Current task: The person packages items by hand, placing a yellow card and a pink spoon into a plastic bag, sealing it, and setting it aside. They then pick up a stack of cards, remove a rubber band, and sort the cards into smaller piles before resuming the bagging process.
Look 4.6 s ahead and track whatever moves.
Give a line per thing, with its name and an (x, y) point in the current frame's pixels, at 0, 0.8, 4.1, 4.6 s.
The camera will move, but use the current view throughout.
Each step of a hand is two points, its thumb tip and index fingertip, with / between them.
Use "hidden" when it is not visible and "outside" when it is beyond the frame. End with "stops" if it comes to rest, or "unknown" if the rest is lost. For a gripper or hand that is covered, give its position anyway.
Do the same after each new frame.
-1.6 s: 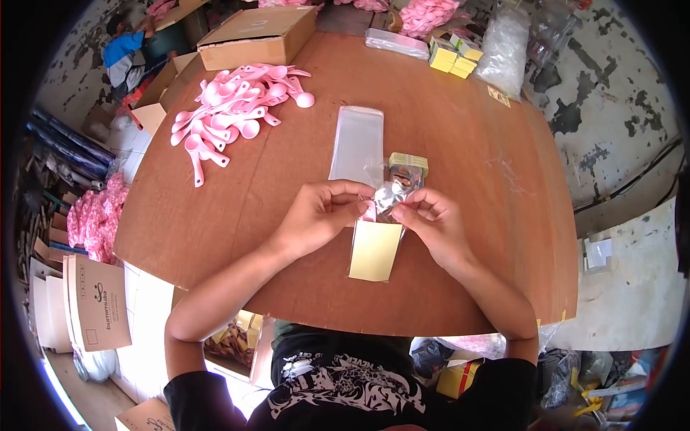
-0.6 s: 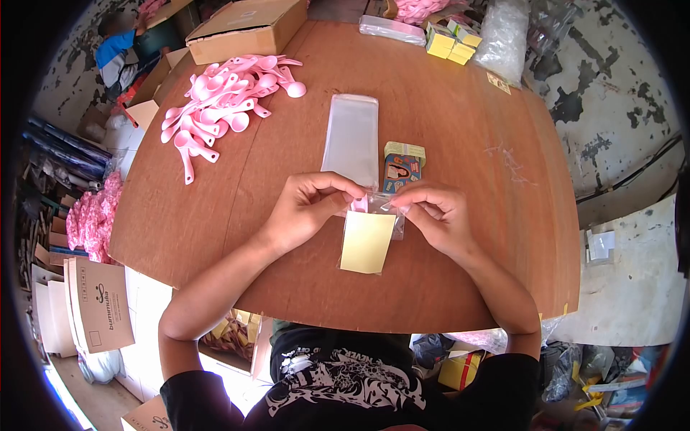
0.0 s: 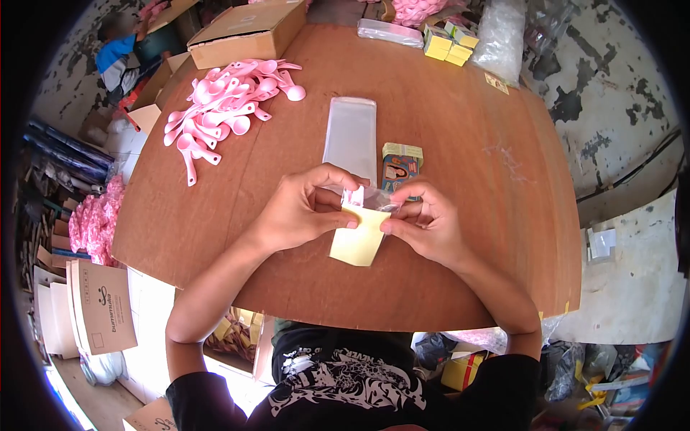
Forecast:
left hand: (351, 217)/(353, 187) (237, 337)/(243, 318) unknown
right hand: (386, 222)/(392, 196) (564, 179)/(569, 168) unknown

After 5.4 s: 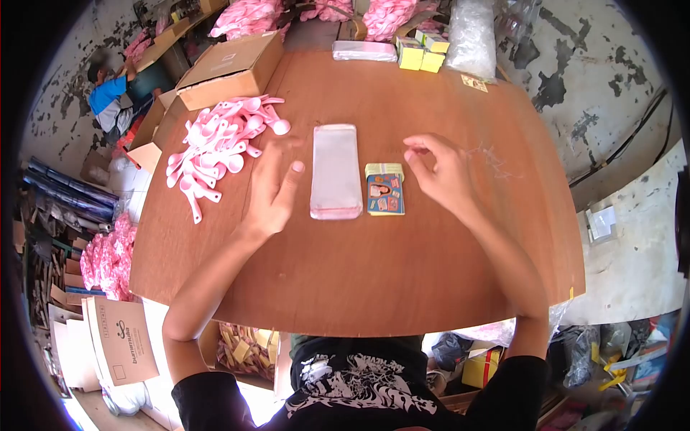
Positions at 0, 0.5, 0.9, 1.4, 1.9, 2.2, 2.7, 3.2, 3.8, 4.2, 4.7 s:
thick banded bundle of picture cards: (433, 41) (431, 39) (431, 39) (389, 102) (333, 195) (334, 204) (322, 204) (322, 210) (330, 231) (332, 262) (324, 259)
left hand: (296, 162)/(295, 142) (309, 162)/(306, 145) (314, 165)/(310, 148) (319, 169)/(315, 141) (309, 182)/(303, 151) (325, 197)/(314, 163) (331, 203)/(303, 171) (326, 196)/(308, 180) (289, 194)/(315, 195) (300, 202)/(323, 225) (291, 197)/(319, 221)
right hand: (413, 147)/(412, 138) (435, 48)/(452, 44) (429, 39)/(443, 34) (419, 93)/(409, 96) (347, 241)/(359, 186) (345, 241)/(354, 195) (354, 231)/(349, 196) (359, 232)/(361, 203) (344, 257)/(350, 214) (351, 273)/(347, 243) (362, 238)/(335, 231)

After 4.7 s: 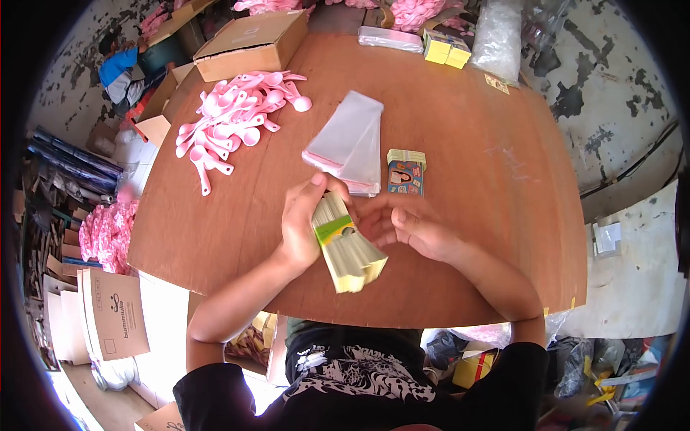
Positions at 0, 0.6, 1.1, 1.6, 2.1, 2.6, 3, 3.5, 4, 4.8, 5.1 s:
thick banded bundle of picture cards: (344, 241) (375, 190) (336, 186) (341, 190) (342, 192) (346, 199) (340, 199) (329, 194) (336, 195) (326, 190) (270, 164)
few loose blue picture cards with yellow backs: hidden hidden hidden hidden hidden hidden hidden hidden hidden (381, 221) (448, 154)
left hand: (317, 172)/(344, 201) (343, 174)/(341, 166) (349, 176)/(319, 151) (347, 175)/(319, 155) (353, 181)/(321, 161) (361, 195)/(317, 168) (354, 196)/(309, 160) (335, 181)/(306, 153) (343, 181)/(317, 155) (317, 168)/(302, 149) (239, 145)/(261, 134)
right hand: (390, 222)/(358, 213) (409, 177)/(369, 182) (379, 214)/(377, 183) (378, 224)/(381, 213) (380, 222)/(382, 212) (389, 223)/(393, 218) (396, 222)/(400, 221) (372, 233)/(384, 221) (381, 222)/(382, 214) (398, 227)/(398, 221) (476, 165)/(486, 166)

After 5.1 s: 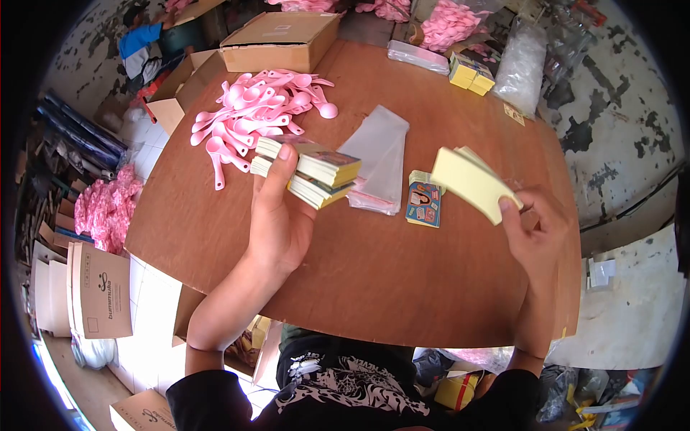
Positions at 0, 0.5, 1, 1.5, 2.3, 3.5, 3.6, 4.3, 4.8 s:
thick banded bundle of picture cards: (307, 171) (322, 229) (378, 255) (388, 264) (378, 291) (395, 258) (396, 260) (402, 264) (394, 259)
few loose blue picture cards with yellow backs: (474, 184) (486, 206) stops
left hand: (278, 147)/(299, 139) (319, 219)/(308, 187) (370, 271)/(350, 213) (374, 283)/(368, 236) (395, 342)/(358, 227) (374, 297)/(417, 237) (377, 291)/(418, 236) (383, 287)/(417, 237) (424, 196)/(423, 146)
right hand: (503, 200)/(512, 203) (454, 240)/(453, 211) (394, 270)/(389, 238) (403, 274)/(408, 220) (412, 303)/(383, 268) (417, 260)/(405, 252) (414, 260)/(403, 253) (433, 183)/(435, 159) (441, 188)/(439, 174)

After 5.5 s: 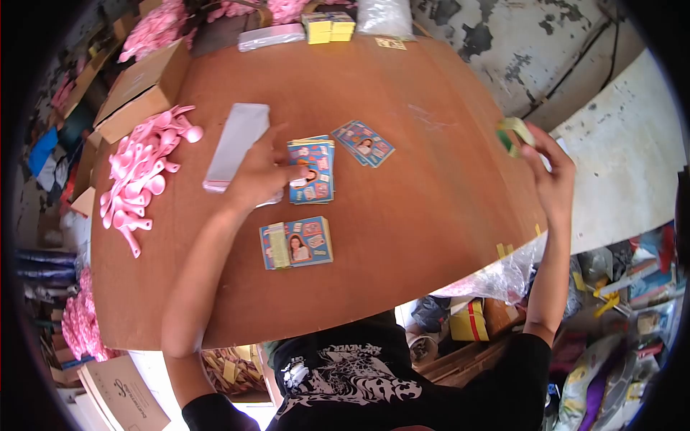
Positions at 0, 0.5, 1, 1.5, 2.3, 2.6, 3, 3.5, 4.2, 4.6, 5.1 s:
thin stack of blue picture cards: (312, 171) (311, 176) (310, 176) (310, 176) (310, 176) (310, 176) (316, 169) (349, 125) (355, 143) (351, 142) (344, 143)
few loose blue picture cards with yellow backs: (363, 143) (363, 143) (363, 143) (363, 143) (363, 143) (363, 143) (363, 143) (363, 143) (362, 151) (354, 147) (347, 148)
yellow-green paper band: (514, 136) (542, 255) (532, 253) (537, 253) (542, 253) hidden hidden hidden hidden hidden hidden
left hand: (307, 168)/(287, 123) (307, 176)/(289, 132) (307, 175)/(288, 132) (307, 176)/(289, 133) (307, 176)/(289, 132) (307, 175)/(289, 132) (313, 165)/(292, 128) (349, 117)/(313, 105) (351, 128)/(353, 133) (347, 133)/(348, 138) (339, 139)/(341, 141)
right hand: (523, 143)/(527, 122) (546, 256)/(549, 249) (527, 254)/(525, 250) (534, 257)/(532, 247) (542, 254)/(537, 248) (541, 249)/(536, 242) (563, 227)/(563, 223) (358, 127)/(353, 117) (356, 141)/(364, 131) (348, 139)/(350, 130) (342, 141)/(340, 127)

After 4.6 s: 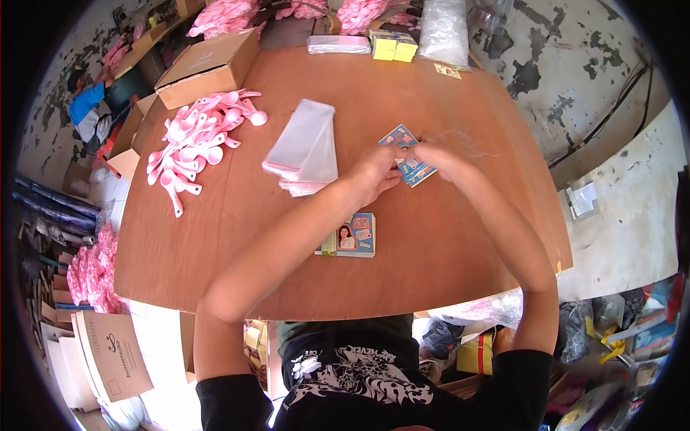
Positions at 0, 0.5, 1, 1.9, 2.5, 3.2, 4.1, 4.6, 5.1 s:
thick banded bundle of picture cards: (346, 236) (346, 236) (346, 236) (333, 249) (336, 216) (351, 216) (353, 220) (352, 222) (337, 224)
thin stack of blue picture cards: (408, 154) (402, 153) (347, 216) (346, 241) (339, 232) (353, 231) (355, 234) (354, 235) (337, 236)
left hand: (407, 144)/(405, 150) (399, 148)/(399, 151) (304, 244)/(282, 198) (328, 259)/(323, 244) (352, 249)/(330, 184) (347, 242)/(314, 182) (342, 243)/(321, 191) (340, 246)/(325, 197) (341, 244)/(317, 190)
right hand: (404, 151)/(406, 144) (399, 152)/(399, 139) (351, 216)/(333, 197) (342, 246)/(337, 229) (366, 231)/(334, 184) (370, 236)/(383, 178) (375, 249)/(383, 178) (372, 244)/(367, 177) (348, 232)/(340, 203)

